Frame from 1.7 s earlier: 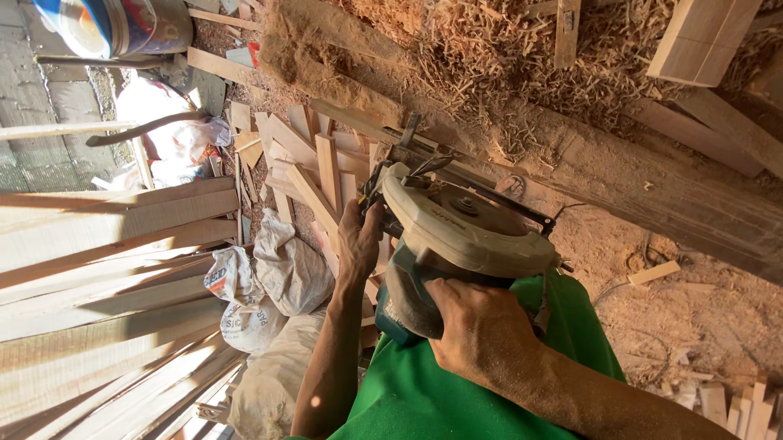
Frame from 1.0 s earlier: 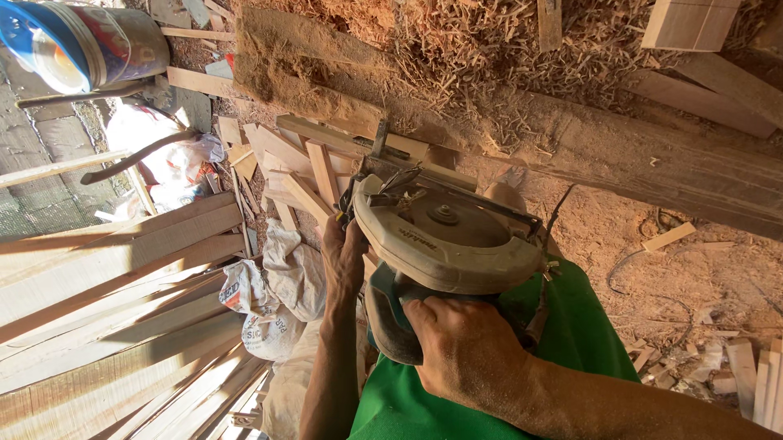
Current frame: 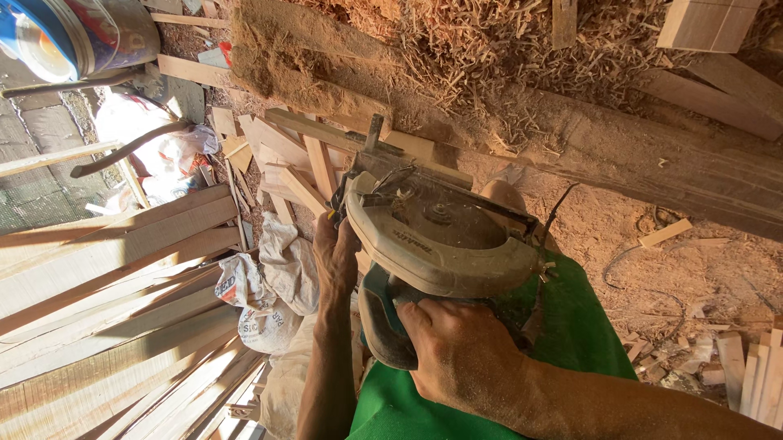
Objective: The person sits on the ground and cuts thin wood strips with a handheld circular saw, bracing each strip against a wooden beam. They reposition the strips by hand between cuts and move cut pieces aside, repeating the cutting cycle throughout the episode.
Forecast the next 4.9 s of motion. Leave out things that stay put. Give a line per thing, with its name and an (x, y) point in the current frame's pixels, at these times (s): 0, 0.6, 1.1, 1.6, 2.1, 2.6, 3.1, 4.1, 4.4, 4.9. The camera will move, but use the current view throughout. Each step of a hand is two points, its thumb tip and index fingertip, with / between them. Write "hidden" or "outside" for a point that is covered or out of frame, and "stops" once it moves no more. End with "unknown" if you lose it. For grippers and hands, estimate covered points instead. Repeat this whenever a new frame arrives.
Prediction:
handheld circular saw: (434, 238) (427, 238) (422, 235) (417, 235) (413, 234) (408, 231) (398, 228) (283, 222) (314, 280) (480, 248)
left hand: (348, 217)/(350, 216) (341, 217)/(342, 213) (336, 216)/(338, 213) (332, 214)/(334, 210) (328, 214)/(331, 210) (325, 213)/(327, 206) (314, 209)/(317, 204) (204, 222)/(206, 205) (239, 293)/(237, 281) (384, 217)/(376, 206)
right hand: (426, 355)/(412, 312) (422, 357)/(404, 311) (417, 352)/(398, 310) (410, 347)/(393, 309) (406, 346)/(388, 305) (403, 343)/(386, 308) (387, 338)/(370, 301) (330, 324)/(302, 286) (368, 384)/(339, 352) (487, 355)/(481, 307)

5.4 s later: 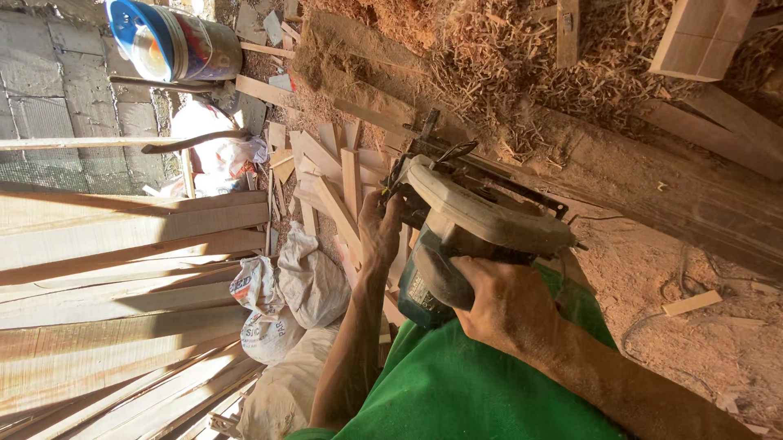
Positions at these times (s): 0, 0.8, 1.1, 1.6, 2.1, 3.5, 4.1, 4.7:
handheld circular saw: (471, 220) (425, 221) (419, 222) (405, 221) (400, 220) (365, 198) (314, 203) (609, 254)
left hand: (396, 196)/(394, 192) (353, 200)/(357, 197) (345, 202)/(350, 199) (339, 199)/(341, 198) (336, 198)/(338, 197) (308, 183)/(308, 179) (244, 198)/(242, 194) (417, 126)/(424, 126)
right hand: (452, 304)/(454, 262) (411, 304)/(410, 281) (404, 299)/(404, 282) (391, 295)/(392, 276) (387, 293)/(385, 273) (341, 270)/(344, 248) (332, 306)/(317, 261) (569, 313)/(584, 296)

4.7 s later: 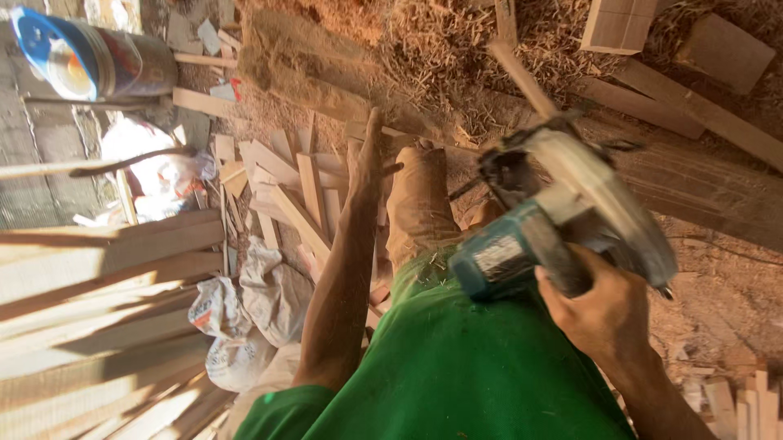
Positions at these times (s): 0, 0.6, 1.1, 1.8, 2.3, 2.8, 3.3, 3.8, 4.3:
handheld circular saw: (569, 214) (603, 249) (598, 249) (542, 198) (443, 212) (434, 215) (409, 218) (401, 219) (393, 220)
wooden plank with slotted end: (387, 132) (397, 162) (392, 141) (382, 134) stops
left hand: (376, 117)/(381, 118) (379, 191)/(393, 175) (373, 143)/(384, 127) (352, 150)/(337, 114) (366, 193)/(365, 198) (353, 198)/(354, 199) (330, 201)/(334, 199) (324, 203)/(325, 199) (317, 202)/(318, 204)
right hand: (541, 274)/(553, 257) (581, 295)/(596, 283) (570, 293)/(585, 278) (516, 271)/(523, 245) (438, 302)/(430, 248) (429, 305)/(421, 269) (404, 297)/(399, 273) (392, 297)/(385, 269) (383, 296)/(374, 266)

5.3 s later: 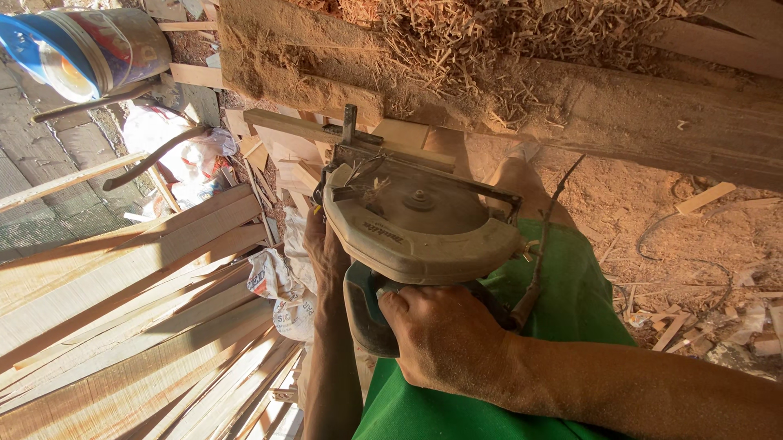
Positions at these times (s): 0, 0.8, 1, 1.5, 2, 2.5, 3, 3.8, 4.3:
handheld circular saw: (415, 230) (406, 233) (403, 233) (397, 232) (388, 229) (340, 208) (312, 253) (490, 221) (455, 227)
left hand: (333, 211)/(337, 204) (327, 211)/(330, 208) (325, 210)/(329, 206) (320, 209)/(326, 208) (312, 208)/(315, 203) (267, 197)/(273, 192) (233, 270)/(231, 264) (396, 202)/(397, 199) (365, 214)/(369, 208)
right hand: (407, 343)/(395, 305) (394, 337)/(384, 308) (390, 337)/(379, 304) (382, 337)/(375, 306) (374, 335)/(369, 306) (336, 304)/(333, 289) (370, 365)/(339, 330) (499, 335)/(482, 278) (465, 335)/(462, 315)

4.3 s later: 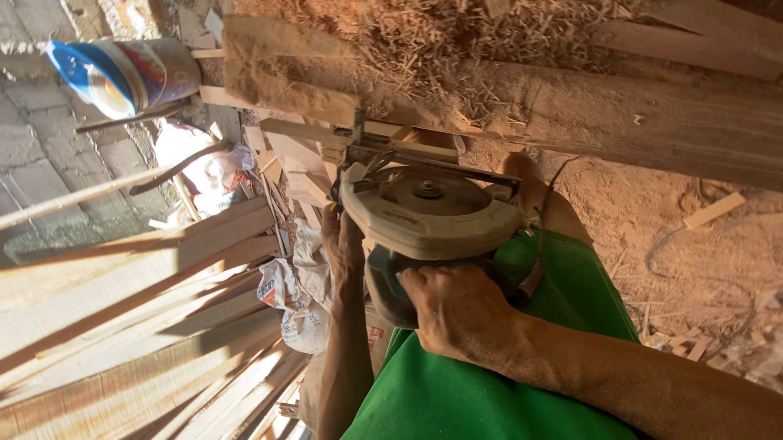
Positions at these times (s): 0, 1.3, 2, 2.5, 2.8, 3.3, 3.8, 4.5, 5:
handheld circular saw: (426, 218) (381, 215) (368, 212) (347, 209) (321, 202) (263, 204) (559, 206) (759, 256) (714, 253)
wooden plank with slotted end: (389, 131) (389, 131) (389, 131) (389, 131) (389, 131) (389, 131) (377, 129) (361, 150) (339, 200)
left hand: (347, 208)/(353, 204) (313, 208)/(317, 204) (301, 204)/(305, 201) (287, 202)/(290, 197) (272, 194)/(276, 191) (195, 213)/(201, 207) (343, 143)/(392, 139) (394, 195)/(382, 165) (378, 259)/(340, 225)
right hand: (425, 315)/(422, 294) (378, 302)/(379, 286) (357, 306)/(360, 278) (338, 299)/(338, 273) (307, 283)/(309, 267) (292, 289)/(275, 269) (536, 274)/(553, 238) (747, 298)/(775, 280) (717, 291)/(732, 270)

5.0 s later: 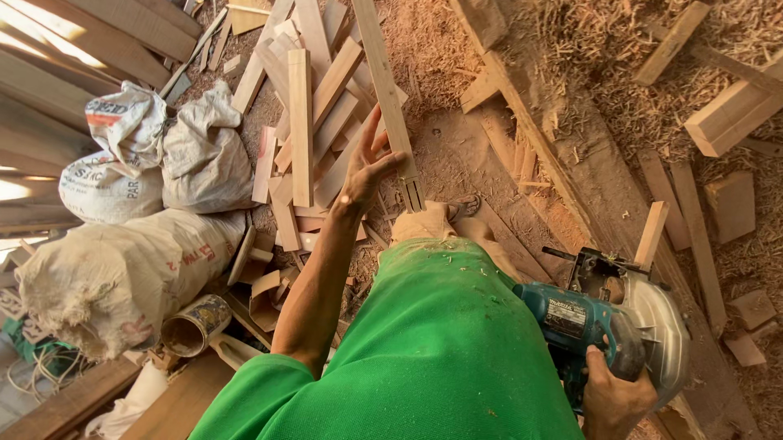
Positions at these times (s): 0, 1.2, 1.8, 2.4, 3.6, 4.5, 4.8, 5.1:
handheld circular saw: (606, 324) (582, 341) (580, 341) (659, 343) (670, 321) (550, 289) (518, 322) (512, 331)
wooden plank with slotted end: (385, 86) (287, 122) (313, 143) stops
wooden plank with pencil lines: (746, 104) (746, 104) (746, 104) (746, 104) outside (449, 70) (467, 95) (481, 95)
left hand: (403, 157)/(377, 104) (303, 207)/(271, 169) (375, 252)/(377, 249) (656, 169)/(619, 138) (327, 17)/outside (433, 104)/(446, 77) (465, 105)/(475, 96) (480, 97)/(493, 85)
right hand: (592, 347)/(606, 340) (563, 374)/(580, 362) (563, 361)/(584, 356) (652, 359)/(667, 363) (658, 333)/(667, 333) (522, 303)/(543, 303) (490, 336)/(505, 338) (486, 345)/(500, 349)

